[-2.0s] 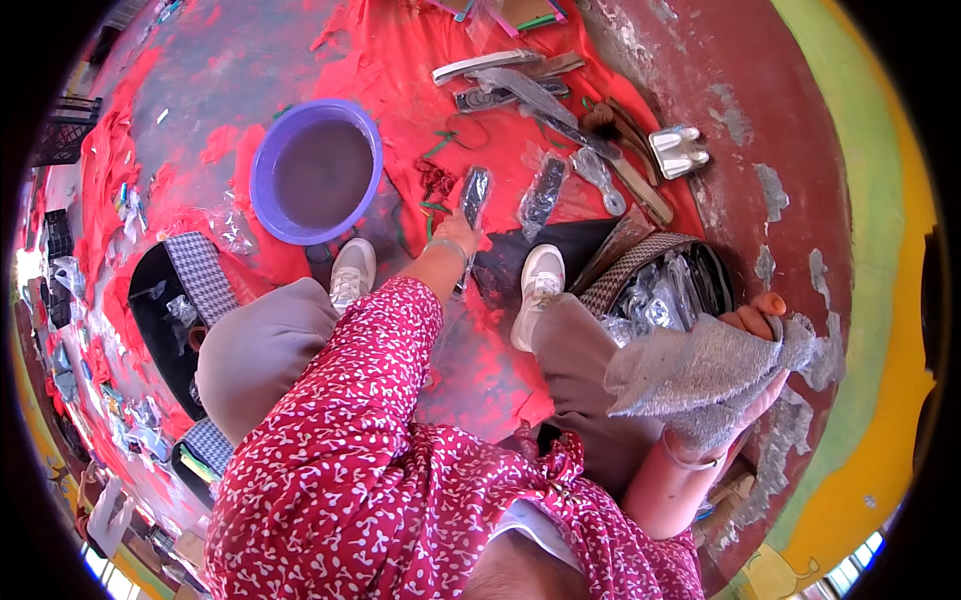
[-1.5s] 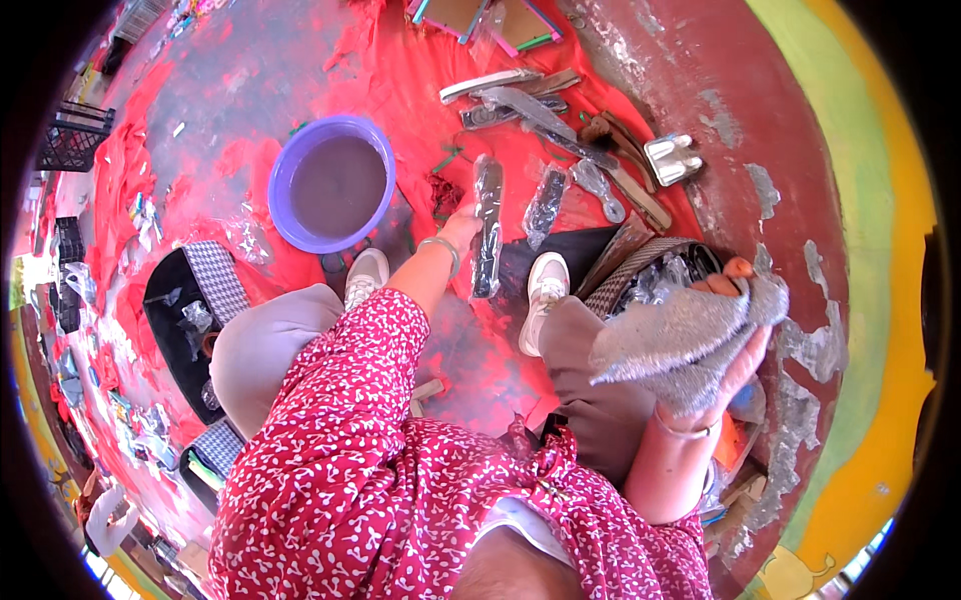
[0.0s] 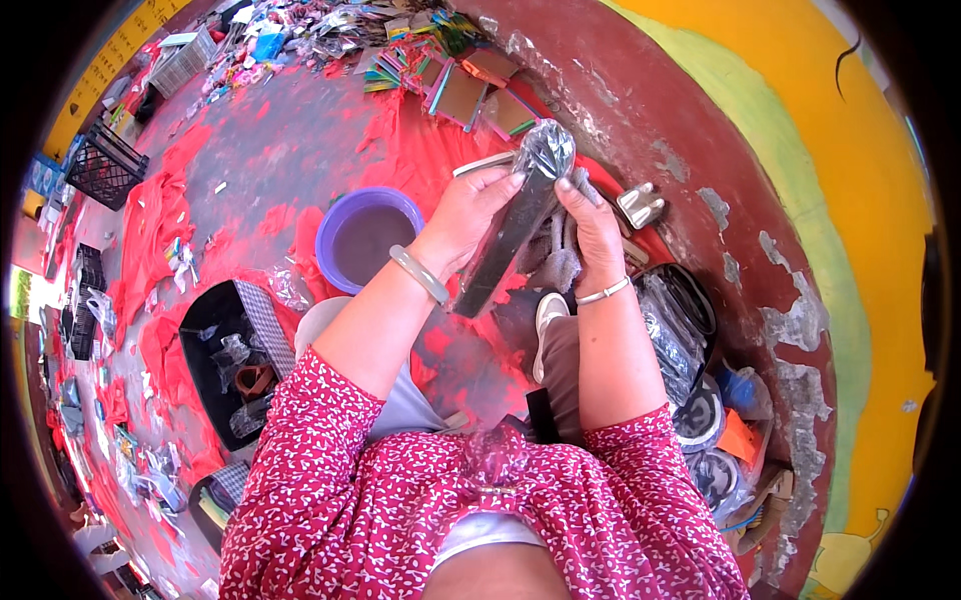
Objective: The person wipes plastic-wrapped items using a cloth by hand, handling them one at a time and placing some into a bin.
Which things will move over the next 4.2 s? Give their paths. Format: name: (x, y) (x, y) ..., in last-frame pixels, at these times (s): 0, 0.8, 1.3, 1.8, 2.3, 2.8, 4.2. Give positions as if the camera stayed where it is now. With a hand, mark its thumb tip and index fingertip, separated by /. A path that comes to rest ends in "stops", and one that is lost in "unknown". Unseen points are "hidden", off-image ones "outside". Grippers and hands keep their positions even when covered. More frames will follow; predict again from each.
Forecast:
long black strip in clear plastic wrap: (515, 222) (477, 189) (480, 233) (486, 290) (491, 276) (494, 277) (548, 253)
gray cloth: (557, 247) (595, 221) (646, 204) (500, 199) (530, 204) (523, 205) (588, 220)
left hand: (519, 179)/(536, 178) (477, 158)/(486, 141) (494, 214)/(502, 193) (503, 196)/(520, 192) (523, 236)/(523, 201) (522, 232)/(534, 207) (537, 280)/(538, 267)
right hand: (561, 183)/(552, 172) (656, 174)/(626, 175) (694, 191)/(670, 164) (567, 190)/(556, 186) (536, 195)/(524, 189) (527, 199)/(522, 186) (606, 187)/(598, 185)

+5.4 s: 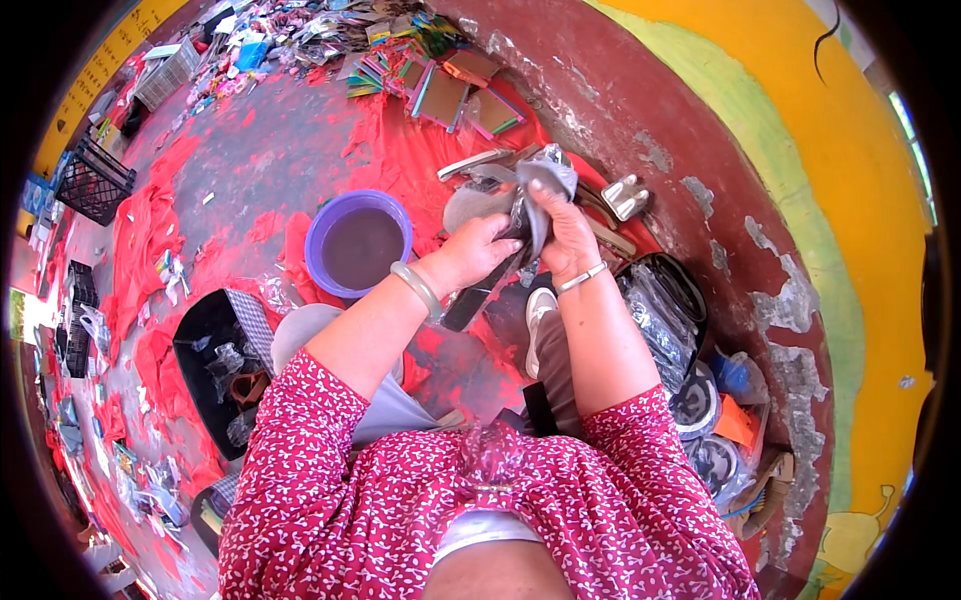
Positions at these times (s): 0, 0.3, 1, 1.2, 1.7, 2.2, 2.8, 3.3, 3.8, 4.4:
long black strip in clear plastic wrap: (505, 258) (501, 257) (477, 274) (488, 271) (413, 180) (376, 187) (409, 180) (327, 163) (437, 195) (450, 214)
gray cloth: (533, 192) (526, 192) (498, 199) (499, 200) (456, 251) (458, 261) (475, 228) (485, 236) (562, 214) (565, 187)
left hand: (513, 245)/(521, 235) (502, 224)/(493, 233) (496, 157)/(505, 162) (505, 149)/(508, 157) (362, 101)/(387, 106) (291, 116)/(318, 111) (358, 115)/(391, 131) (262, 126)/(286, 135) (424, 164)/(439, 158) (459, 208)/(466, 176)
right hand: (532, 185)/(523, 177) (524, 185)/(519, 180) (468, 208)/(466, 198) (480, 212)/(476, 199) (441, 262)/(439, 265) (441, 268)/(435, 247) (469, 206)/(457, 226) (478, 229)/(468, 229) (554, 194)/(548, 189) (628, 167)/(587, 153)

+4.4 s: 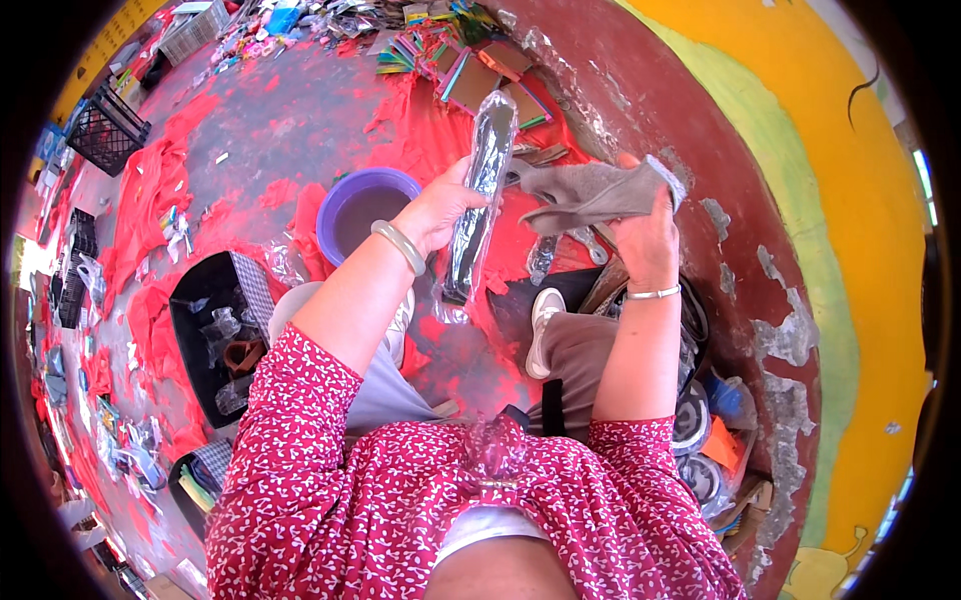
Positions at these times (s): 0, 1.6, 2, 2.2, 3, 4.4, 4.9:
long black strip in clear plastic wrap: (480, 202) (505, 259) (506, 246) (505, 261) (547, 239) (491, 203) (452, 172)
gray cloth: (601, 192) (565, 206) (525, 175) (540, 172) (607, 198) (489, 211) (465, 233)
left hand: (491, 198)/(501, 167) (517, 255)/(553, 216) (531, 201)/(543, 206) (547, 221)/(552, 229) (541, 268)/(542, 260) (497, 136)/(511, 140) (414, 91)/(429, 89)
right hand: (666, 183)/(625, 162) (633, 171)/(627, 186) (565, 189)/(552, 196) (556, 184)/(552, 172) (640, 181)/(619, 173) (485, 205)/(473, 199) (468, 246)/(460, 235)

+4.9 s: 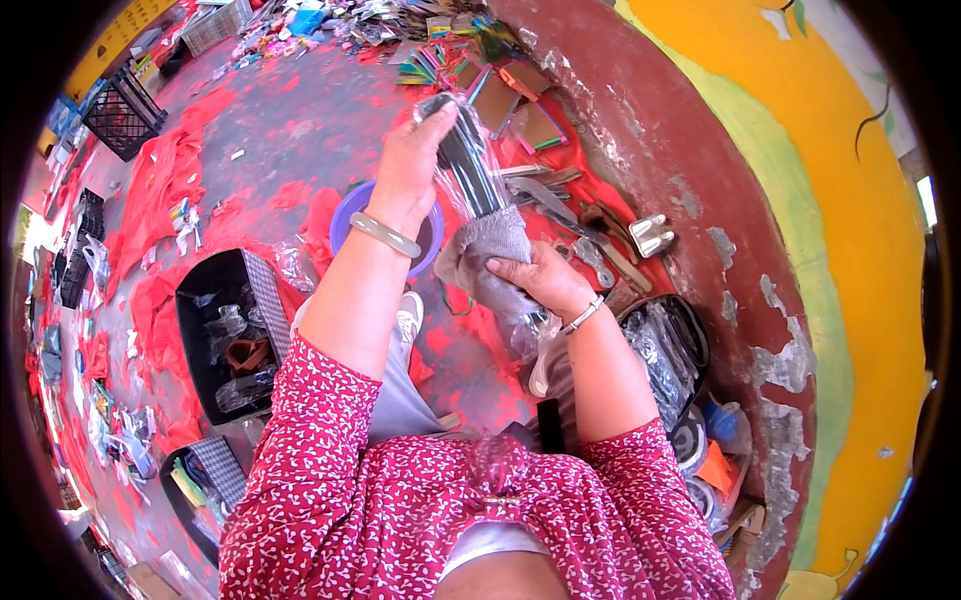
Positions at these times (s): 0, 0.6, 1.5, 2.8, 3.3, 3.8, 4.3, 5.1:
long black strip in clear plastic wrap: (480, 192) (453, 175) (505, 209) (498, 185) (457, 174) (436, 162) (443, 172) (559, 264)
gray cloth: (488, 252) (515, 281) (500, 270) (514, 261) (498, 266) (502, 271) (600, 214) (628, 195)
left hand: (450, 109)/(463, 108) (370, 82)/(393, 85) (494, 142)/(509, 144) (472, 128)/(494, 135) (425, 117)/(434, 117) (404, 116)/(412, 118) (423, 117)/(436, 121) (561, 272)/(581, 244)
right hand: (491, 265)/(482, 253) (515, 281)/(504, 258) (500, 239)/(491, 230) (522, 232)/(514, 229) (508, 242)/(498, 240) (515, 252)/(505, 249) (656, 222)/(623, 199) (602, 199)/(610, 180)

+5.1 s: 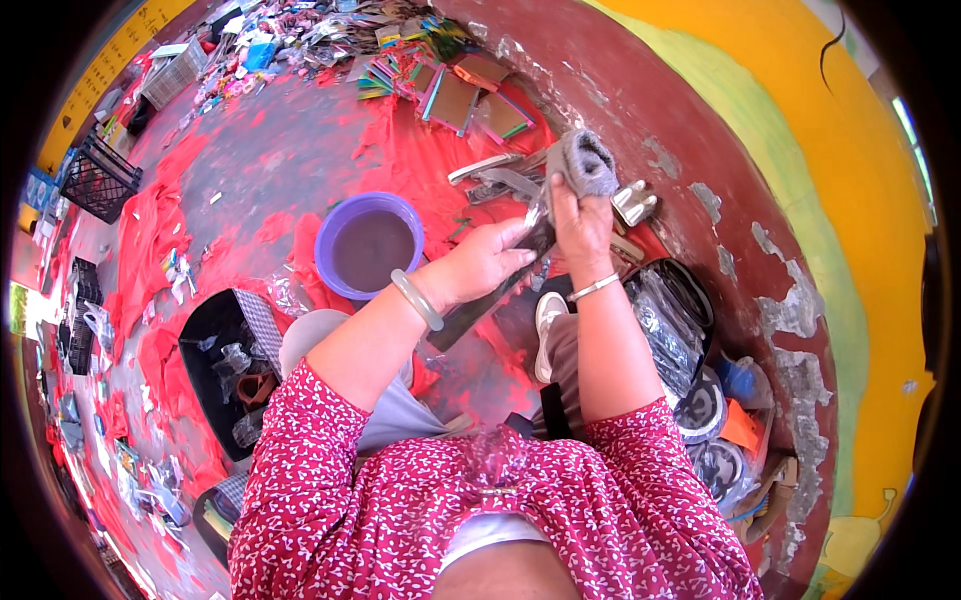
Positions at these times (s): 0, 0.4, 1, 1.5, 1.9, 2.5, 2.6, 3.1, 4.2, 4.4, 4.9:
long black strip in clear plastic wrap: (526, 247) (516, 228) (516, 242) (511, 248) (509, 247) (488, 225) (477, 213) (488, 226) (496, 220) (498, 225) (459, 219)
gray cloth: (583, 165) (630, 166) (577, 192) (575, 205) (587, 199) (625, 199) (614, 193) (576, 186) (575, 201) (589, 193) (613, 201)
left hand: (530, 255)/(547, 223) (518, 243)/(537, 203) (499, 254)/(526, 222) (494, 257)/(524, 232) (490, 260)/(523, 237) (477, 245)/(500, 218) (478, 227)/(497, 204) (495, 231)/(512, 208) (494, 232)/(512, 211) (504, 237)/(519, 217) (468, 220)/(485, 200)
right hand: (556, 174)/(561, 154) (664, 175)/(625, 152) (568, 198)/(574, 175) (576, 193)/(582, 176) (572, 192)/(578, 174) (652, 185)/(635, 171) (652, 185)/(628, 168) (571, 190)/(570, 173) (574, 179)/(572, 169) (578, 186)/(577, 177) (629, 183)/(624, 172)

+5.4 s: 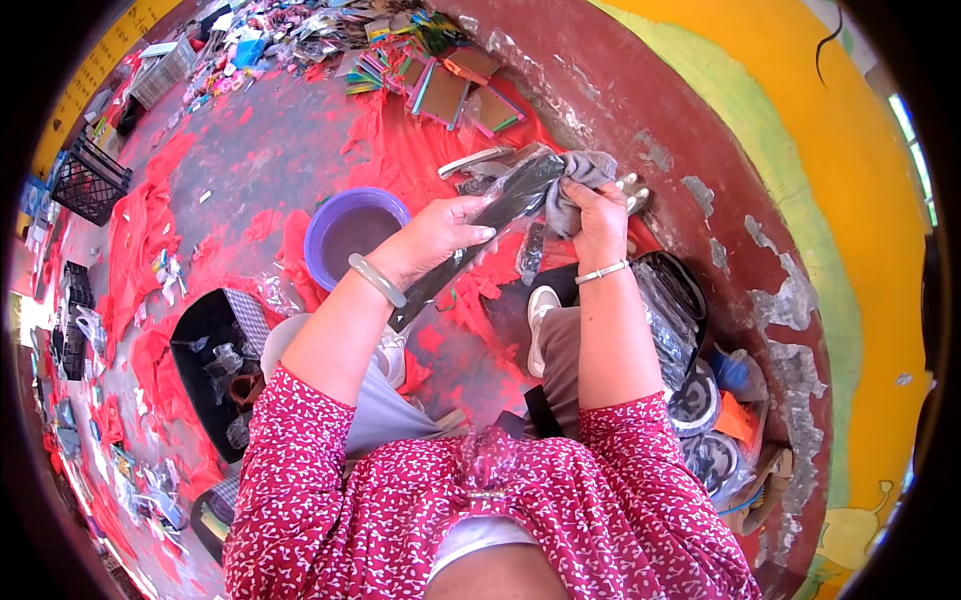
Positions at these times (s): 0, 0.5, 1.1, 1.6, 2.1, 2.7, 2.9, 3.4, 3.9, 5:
long black strip in clear plastic wrap: (478, 235) (482, 228) (494, 244) (464, 231) (451, 220) (464, 252) (501, 238) (531, 238) (532, 232) (459, 201)
gray cloth: (577, 186) (562, 183) (564, 198) (608, 200) (575, 189) (481, 162) (520, 175) (590, 177) (565, 176) (468, 211)
left hand: (491, 236)/(509, 214) (470, 244)/(494, 213) (484, 257)/(510, 231) (466, 244)/(483, 211) (464, 196)/(476, 178) (497, 196)/(505, 176) (515, 231)/(524, 199) (534, 236)/(541, 238) (536, 246)/(541, 244) (446, 129)/(472, 139)
right hand: (565, 181)/(569, 164) (576, 191)/(570, 174) (551, 186)/(557, 175) (636, 171)/(630, 170) (596, 174)/(592, 166) (542, 172)/(554, 155) (528, 176)/(539, 159) (623, 159)/(586, 138) (580, 165)/(555, 160) (461, 230)/(456, 224)

